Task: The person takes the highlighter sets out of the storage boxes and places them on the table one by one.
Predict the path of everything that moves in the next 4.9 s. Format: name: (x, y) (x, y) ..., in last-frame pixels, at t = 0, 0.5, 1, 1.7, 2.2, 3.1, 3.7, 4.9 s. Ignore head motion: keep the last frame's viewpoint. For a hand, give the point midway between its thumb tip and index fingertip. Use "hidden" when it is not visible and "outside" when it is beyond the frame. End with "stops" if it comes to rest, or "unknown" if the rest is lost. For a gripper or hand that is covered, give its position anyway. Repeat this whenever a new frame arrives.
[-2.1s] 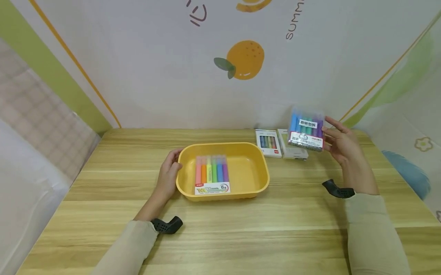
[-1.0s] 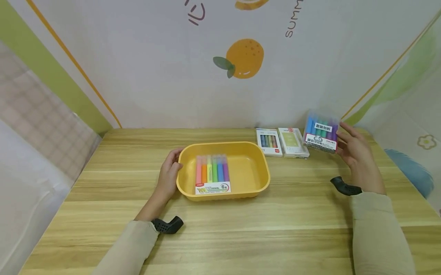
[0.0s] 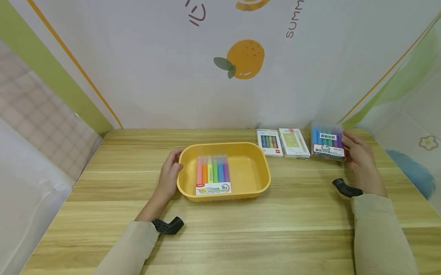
blue, green and purple highlighter pack with barcode: (327, 141) (323, 144) (320, 145) (319, 145) (313, 144) stops
right hand: (338, 132) (332, 136) (329, 136) (327, 137) (321, 137) (319, 137) (320, 138) (298, 123)

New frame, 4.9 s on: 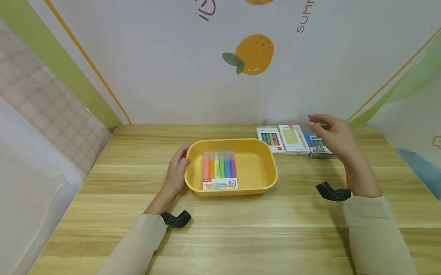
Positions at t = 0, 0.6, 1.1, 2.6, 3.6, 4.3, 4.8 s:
right hand: (306, 120) (275, 119) (247, 126) (229, 149) (225, 156) stops

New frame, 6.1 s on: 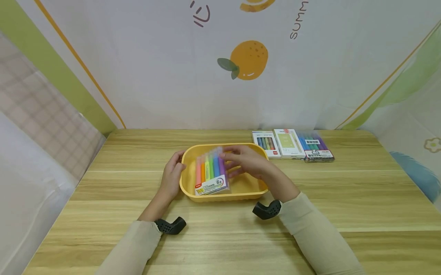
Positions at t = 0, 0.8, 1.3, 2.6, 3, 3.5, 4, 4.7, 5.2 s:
rainbow highlighter six-pack: (212, 171) (211, 171) (210, 170) (211, 167) (212, 165) (214, 164) (212, 165) (214, 161) (217, 156)
right hand: (217, 154) (215, 158) (213, 161) (216, 155) (218, 153) (219, 149) (217, 150) (221, 145) (225, 141)

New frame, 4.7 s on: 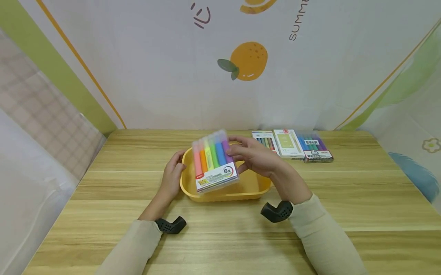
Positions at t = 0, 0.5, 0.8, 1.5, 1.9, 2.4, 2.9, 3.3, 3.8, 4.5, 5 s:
rainbow highlighter six-pack: (214, 161) (217, 156) (226, 154) (245, 143) (262, 136) (290, 126) (301, 120) (310, 120) (317, 120) (325, 122) (324, 124)
right hand: (221, 145) (225, 141) (234, 139) (256, 131) (275, 127) (305, 117) (317, 112) (324, 112) (333, 114) (340, 115) (338, 117)

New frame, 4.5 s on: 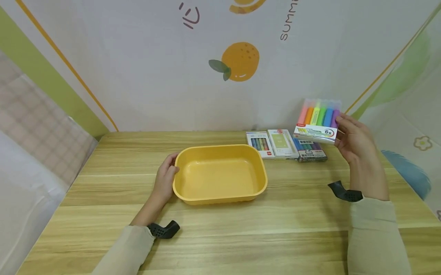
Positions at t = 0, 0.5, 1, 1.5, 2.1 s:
rainbow highlighter six-pack: (318, 121) (317, 124) (316, 126) (307, 128) (304, 128)
right hand: (332, 114) (331, 116) (329, 117) (319, 120) (315, 121)

